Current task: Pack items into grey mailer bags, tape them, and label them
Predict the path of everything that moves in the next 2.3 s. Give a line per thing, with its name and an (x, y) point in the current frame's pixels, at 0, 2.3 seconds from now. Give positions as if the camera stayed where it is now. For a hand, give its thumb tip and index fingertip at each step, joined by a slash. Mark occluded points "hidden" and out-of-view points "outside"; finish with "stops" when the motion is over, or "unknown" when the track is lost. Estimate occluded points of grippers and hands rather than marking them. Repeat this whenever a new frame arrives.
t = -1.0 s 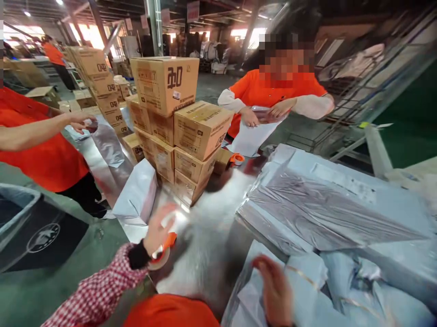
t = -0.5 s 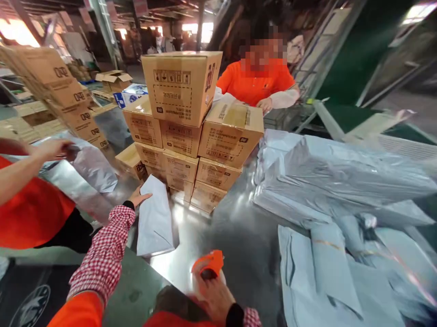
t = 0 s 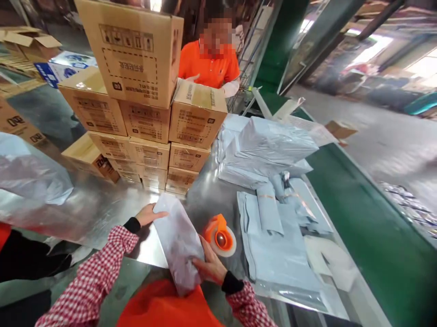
orange tape dispenser: (220, 236) (224, 261)
grey mailer parcel: (179, 242) (203, 272)
left hand: (169, 214)/(166, 211) (194, 232)/(197, 227)
right hand: (194, 260)/(193, 236) (234, 264)/(225, 248)

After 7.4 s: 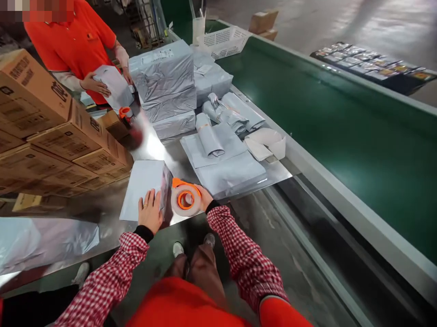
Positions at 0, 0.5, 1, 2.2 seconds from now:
orange tape dispenser: (186, 197) (181, 210) (176, 223) (188, 180)
grey mailer parcel: (147, 190) (147, 190) (148, 180) (155, 170)
left hand: (157, 210)/(159, 193) (162, 207)/(162, 189) (135, 216)/(147, 206) (150, 199)/(158, 184)

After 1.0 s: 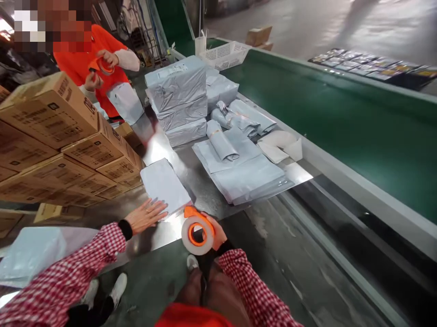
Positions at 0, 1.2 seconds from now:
orange tape dispenser: (198, 232) (206, 186)
grey mailer parcel: (165, 187) (172, 177)
left hand: (154, 225)/(166, 214) (168, 206)/(175, 191)
right hand: (207, 216)/(203, 214) (212, 175)/(207, 177)

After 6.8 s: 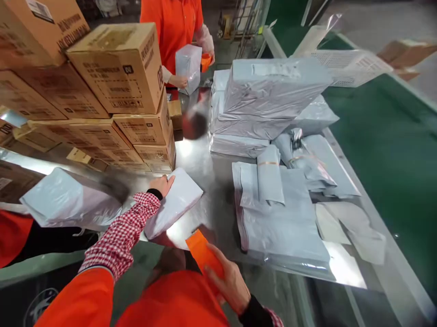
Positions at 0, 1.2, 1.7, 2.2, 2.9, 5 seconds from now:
grey mailer parcel: (173, 203) (164, 210) (176, 206) (176, 206) (176, 206) (175, 211)
strip of white shipping labels: (350, 230) (350, 230) (370, 229) (380, 245) (390, 274) (330, 245)

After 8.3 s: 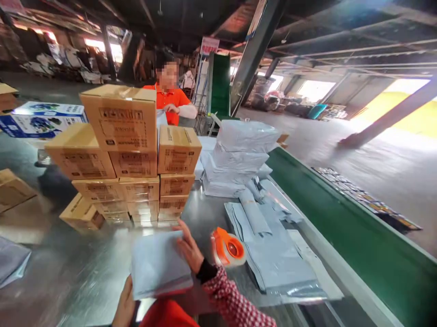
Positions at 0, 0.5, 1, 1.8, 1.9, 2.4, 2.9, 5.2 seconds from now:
orange tape dispenser: (228, 248) (228, 248) (235, 245) (269, 306) (257, 305) (246, 250) (230, 257) (238, 291)
grey mailer parcel: (161, 263) (192, 277) (209, 284) (209, 284) (209, 284) (209, 284) (211, 274) (228, 265)
right hand: (176, 240)/(176, 223) (209, 261)/(200, 253) (235, 247)/(230, 235) (299, 317)/(242, 282) (283, 316)/(230, 278) (244, 246)/(228, 241) (236, 258)/(218, 248) (246, 281)/(236, 277)

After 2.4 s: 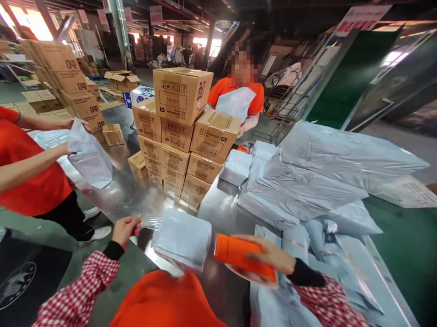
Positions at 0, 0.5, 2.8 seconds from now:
orange tape dispenser: (244, 258) (228, 257) (225, 297)
grey mailer parcel: (182, 240) (190, 234) (216, 253)
left hand: (147, 217)/(143, 227) (152, 251)/(154, 227) (197, 270)/(209, 260)
right hand: (244, 252)/(231, 239) (232, 260)/(219, 243) (235, 296)/(228, 286)

